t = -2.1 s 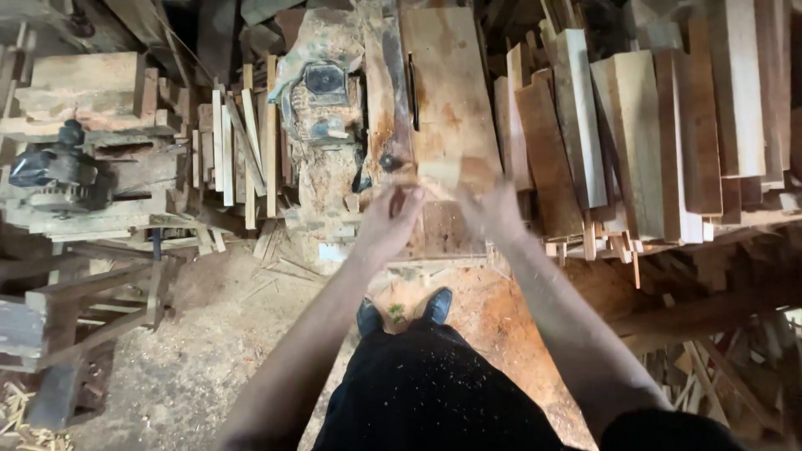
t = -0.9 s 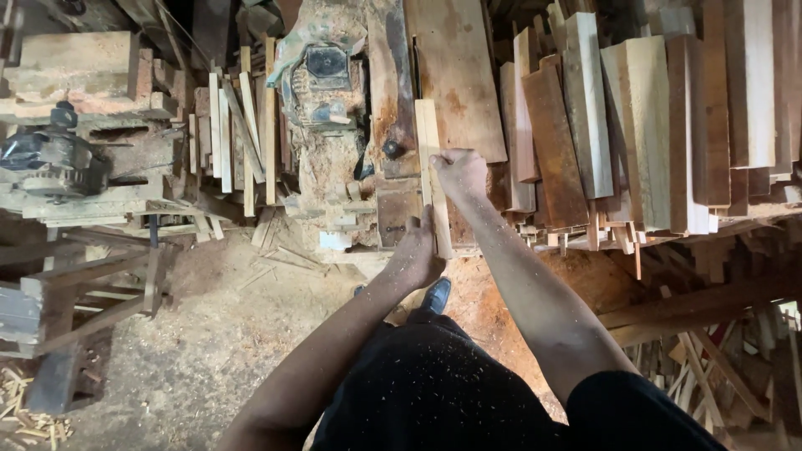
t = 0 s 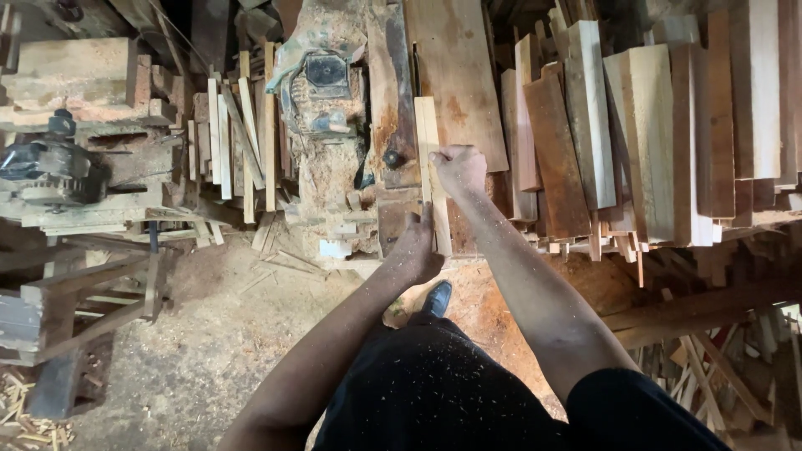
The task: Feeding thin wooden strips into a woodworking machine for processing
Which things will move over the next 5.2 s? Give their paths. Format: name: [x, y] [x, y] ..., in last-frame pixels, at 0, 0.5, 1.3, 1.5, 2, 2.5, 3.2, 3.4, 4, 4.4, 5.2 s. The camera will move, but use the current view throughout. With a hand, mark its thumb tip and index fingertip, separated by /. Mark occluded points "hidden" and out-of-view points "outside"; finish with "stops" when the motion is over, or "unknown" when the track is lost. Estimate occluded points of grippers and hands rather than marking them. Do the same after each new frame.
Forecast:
pale wooden strip: [432, 174] [430, 157] [425, 124] [424, 116] [422, 130] [476, 156] [436, 193] [426, 192] [430, 190] [424, 190] [425, 181]
left hand: [436, 259]/[426, 204] [432, 239]/[423, 186] [433, 202]/[422, 160] [434, 196]/[421, 149] [451, 200]/[439, 169] [478, 209]/[475, 199] [439, 231]/[426, 221] [432, 232]/[425, 225] [443, 253]/[437, 236] [438, 244]/[431, 235] [441, 269]/[423, 214]
right hand: [432, 157]/[435, 151] [429, 142]/[432, 137] [422, 148]/[429, 147] [422, 140]/[428, 139] [427, 160]/[429, 164] [495, 175]/[501, 164] [427, 192]/[440, 185] [410, 193]/[419, 194] [417, 188]/[433, 182] [405, 188]/[414, 190] [409, 185]/[417, 186]

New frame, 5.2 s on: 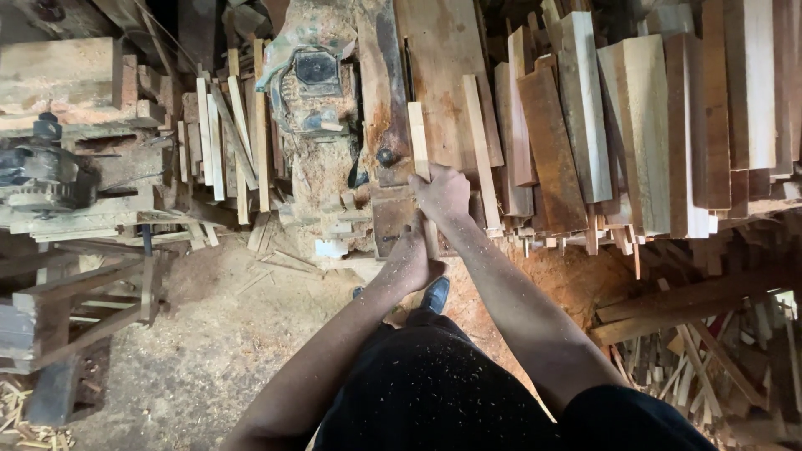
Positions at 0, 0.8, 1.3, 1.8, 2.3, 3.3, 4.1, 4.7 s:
pale wooden strip: [424, 179] [424, 170] [421, 157] [420, 145] [418, 131] [423, 174] [424, 191] [422, 183]
left hand: [442, 268]/[422, 213] [438, 259]/[414, 198] [423, 243]/[423, 188] [427, 228]/[422, 179] [430, 206]/[422, 165] [447, 233]/[416, 216] [446, 256]/[433, 236] [425, 274]/[419, 220]
right hand: [407, 183]/[415, 185] [410, 170]/[423, 177] [409, 158]/[421, 164] [426, 169]/[428, 164] [424, 150]/[424, 146] [428, 203]/[428, 203] [420, 179]/[422, 175] [421, 165]/[423, 162]

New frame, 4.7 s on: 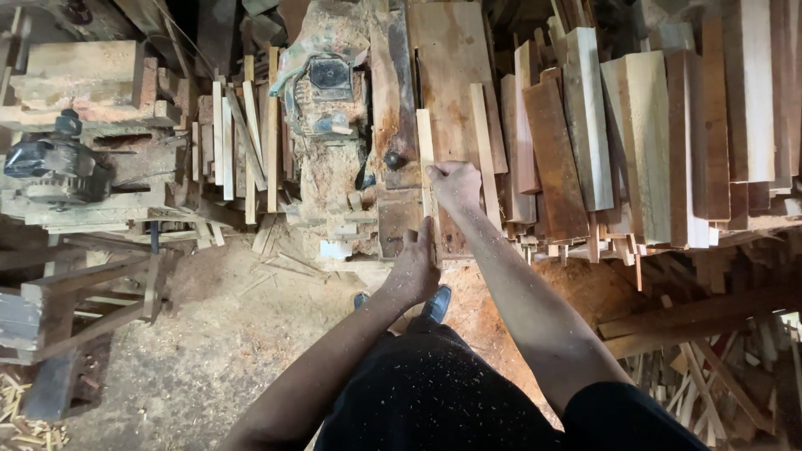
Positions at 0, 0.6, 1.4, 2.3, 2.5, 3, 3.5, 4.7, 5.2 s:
pale wooden strip: [430, 185] [430, 176] [428, 151] [425, 125] [424, 120] [424, 118] [433, 197] [343, 134] [237, 139]
narrow pale wooden offcut: [485, 159] [485, 159] [485, 159] [485, 159] [485, 159] [485, 159] [485, 159] [359, 126] [250, 135]
left hand: [430, 273]/[426, 221] [433, 264]/[426, 210] [442, 225]/[429, 182] [434, 191]/[424, 154] [434, 188]/[424, 172] [426, 185]/[423, 156] [456, 247]/[441, 242] [360, 198]/[343, 182] [232, 177]/[225, 168]
right hand: [428, 169]/[431, 166] [427, 162]/[429, 159] [427, 178]/[433, 174] [427, 136]/[427, 137] [426, 132]/[426, 132] [421, 131]/[424, 135] [443, 227]/[443, 227] [361, 198]/[355, 178] [245, 182]/[249, 171]

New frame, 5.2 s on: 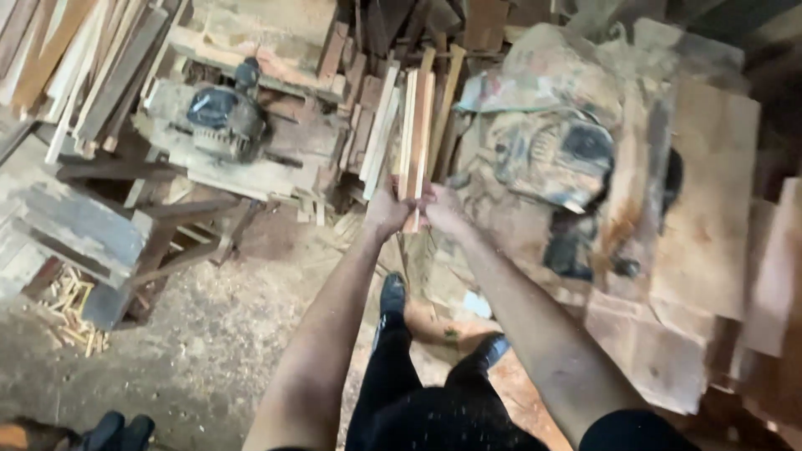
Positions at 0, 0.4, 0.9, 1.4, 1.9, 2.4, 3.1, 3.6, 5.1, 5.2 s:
pale wooden strip: [410, 148] [402, 143] [393, 145] stops
narrow pale wooden offcut: [425, 148] [415, 144] [409, 147] stops
wooden saw fence with black knob: [639, 175] [639, 175] [639, 175] [639, 175] [637, 188] [650, 194] [642, 192] [642, 189] [654, 197] [652, 194]
left hand: [415, 202]/[406, 187] [399, 177]/[385, 155] [497, 223]/[504, 208] [618, 288]/[635, 257] [615, 274]/[609, 261] [635, 282]/[624, 272] [592, 304]/[580, 278] [576, 290]/[570, 268] [643, 285]/[641, 279] [636, 286]/[636, 277]
right hand: [412, 202]/[415, 189] [403, 183]/[405, 172] [489, 228]/[488, 204] [639, 275]/[648, 261] [615, 260]/[610, 253] [628, 266]/[620, 261] [624, 271]/[623, 262] [631, 276]/[628, 268] [634, 270]/[625, 264] [629, 267]/[620, 263]

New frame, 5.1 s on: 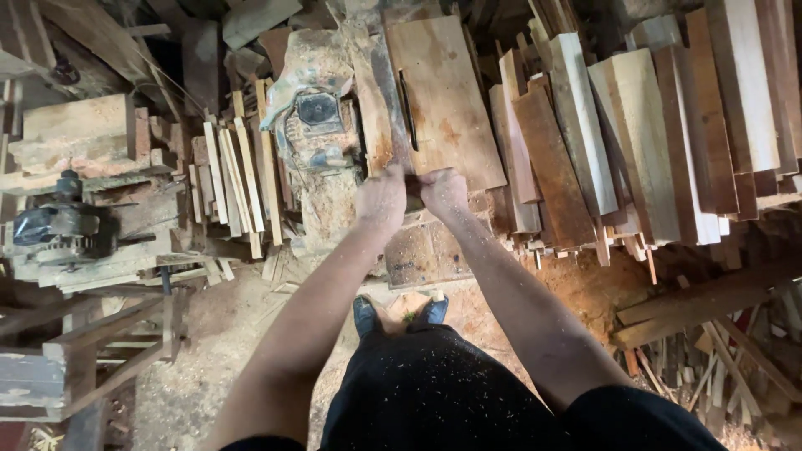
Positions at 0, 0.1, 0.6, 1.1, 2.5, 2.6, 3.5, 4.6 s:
left hand: [392, 190]/[395, 187] [393, 193]/[395, 186] [389, 198]/[394, 193] [393, 137]/[380, 136] [358, 38]/[361, 36] [363, 36]/[365, 44] [384, 45]/[373, 54] [364, 24]/[351, 15]
right hand: [422, 182]/[416, 181] [418, 182]/[413, 182] [417, 186]/[414, 185] [406, 185]/[403, 175] [404, 177]/[394, 161] stops

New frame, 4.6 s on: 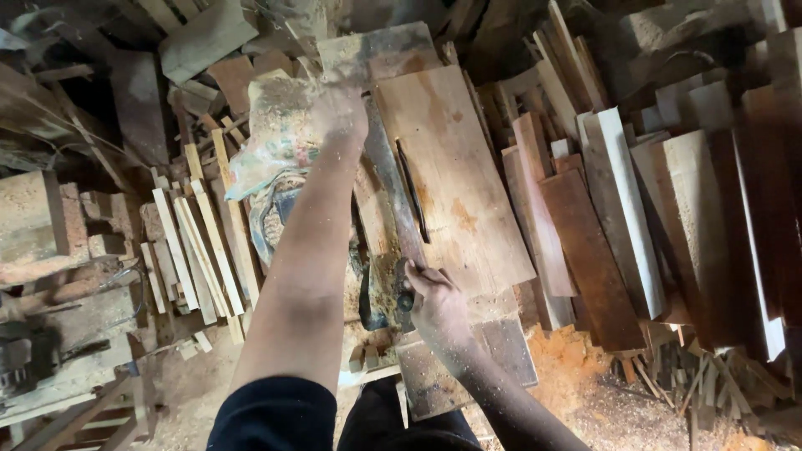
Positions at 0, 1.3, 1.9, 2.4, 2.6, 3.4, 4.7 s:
whitish wooden plank: [625, 212] [625, 212] [640, 229] [509, 348] [485, 340] [462, 318] [445, 259]
left hand: [351, 92]/[333, 82] [545, 356]/[534, 352] [628, 314]/[609, 299] [525, 370]/[514, 366] [483, 372]/[468, 365] [503, 433]/[463, 374] [469, 374]/[455, 318]
right hand: [422, 286]/[406, 266] [599, 276]/[648, 255] [645, 287]/[649, 284] [523, 372]/[524, 381] [470, 332]/[488, 331] [438, 308]/[457, 298] [452, 283]/[458, 280]

